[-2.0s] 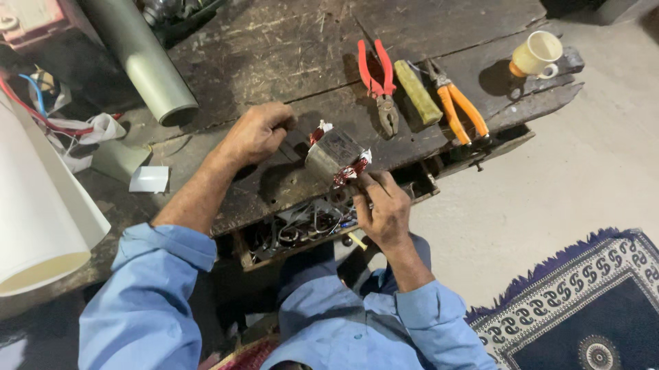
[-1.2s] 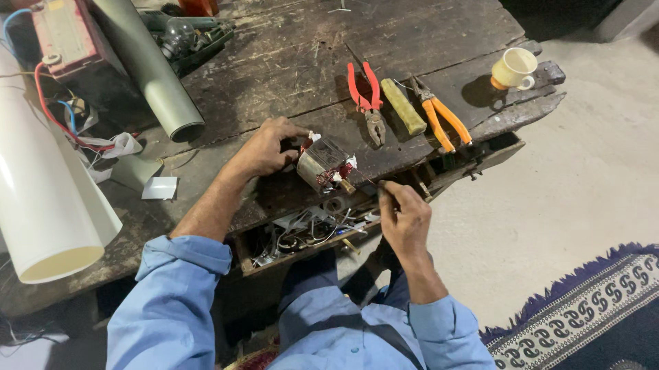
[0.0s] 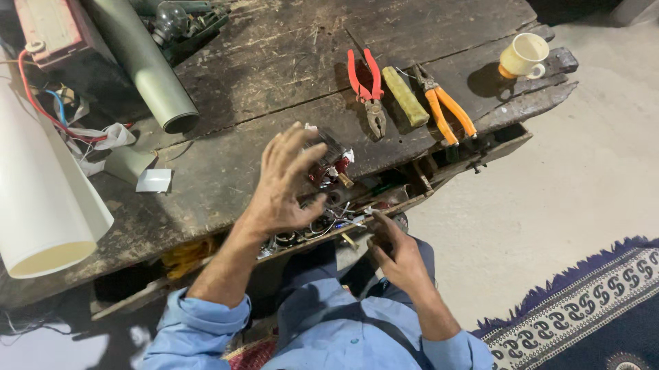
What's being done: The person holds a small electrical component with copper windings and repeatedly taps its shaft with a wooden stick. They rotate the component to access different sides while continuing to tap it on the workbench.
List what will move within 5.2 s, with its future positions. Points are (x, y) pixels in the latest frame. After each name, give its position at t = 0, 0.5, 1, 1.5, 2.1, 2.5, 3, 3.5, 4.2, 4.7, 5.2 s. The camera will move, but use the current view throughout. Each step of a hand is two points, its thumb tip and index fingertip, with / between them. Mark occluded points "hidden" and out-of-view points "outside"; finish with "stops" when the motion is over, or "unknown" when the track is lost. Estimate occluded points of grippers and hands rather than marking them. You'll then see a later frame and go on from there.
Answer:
left hand: (321, 196)/(320, 146) (336, 185)/(336, 145) (337, 187)/(338, 139) (375, 284)/(385, 257) (315, 199)/(321, 214) (319, 194)/(325, 199) (311, 141)/(300, 112) (328, 145)/(343, 120) (311, 122)/(307, 109) (302, 120)/(297, 108) (306, 146)/(301, 133)
right hand: (374, 245)/(377, 216) (373, 216)/(373, 226) (393, 278)/(402, 296) (415, 302)/(416, 292) (357, 219)/(351, 203) (352, 221)/(354, 213) (351, 211)/(350, 206) (339, 197)/(344, 198) (345, 191)/(362, 188) (347, 181)/(354, 179) (344, 182)/(348, 176)

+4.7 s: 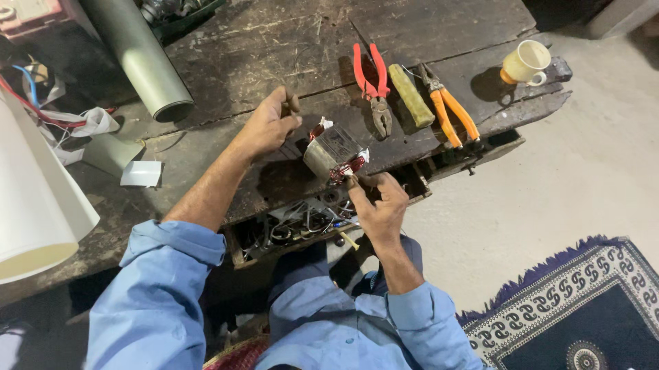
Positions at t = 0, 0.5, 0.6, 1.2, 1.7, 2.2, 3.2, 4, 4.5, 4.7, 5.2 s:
left hand: (308, 115)/(304, 102) (311, 143)/(307, 130) (313, 141)/(317, 121) (319, 149)/(327, 126) (316, 145)/(323, 118) (296, 151)/(324, 107) (339, 185)/(343, 137) (397, 289)/(385, 279) (325, 212)/(330, 218) (322, 193)/(324, 198) (329, 159)/(307, 113)
right hand: (353, 181)/(359, 179) (350, 182)/(354, 176) (356, 182)/(360, 176) (372, 194)/(371, 184) (369, 203)/(365, 192) (378, 239)/(375, 228) (392, 289)/(405, 309) (436, 283)/(439, 280) (367, 227)/(359, 211) (361, 229)/(359, 217) (368, 207)/(371, 204)

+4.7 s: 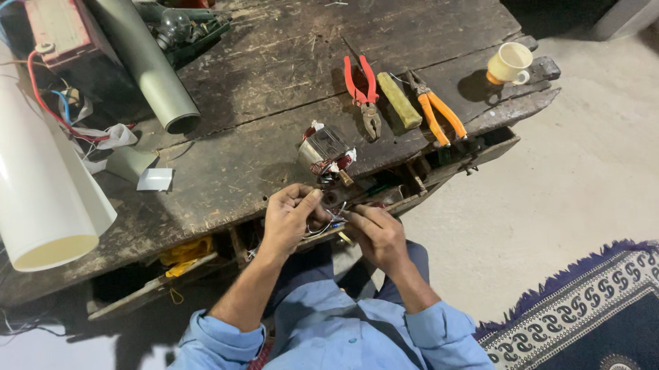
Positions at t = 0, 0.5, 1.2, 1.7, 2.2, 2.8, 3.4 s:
left hand: (317, 191)/(318, 197) (319, 159)/(299, 119) (320, 147)/(332, 121) (294, 134)/(291, 120) (297, 145)/(300, 124) (276, 150)/(281, 143) (290, 156)/(298, 132)
right hand: (354, 225)/(351, 213) (360, 204)/(363, 202) (349, 193)/(355, 195) (347, 187)/(361, 173) (348, 189)/(356, 172) (350, 191)/(341, 179) (361, 179)/(359, 158)

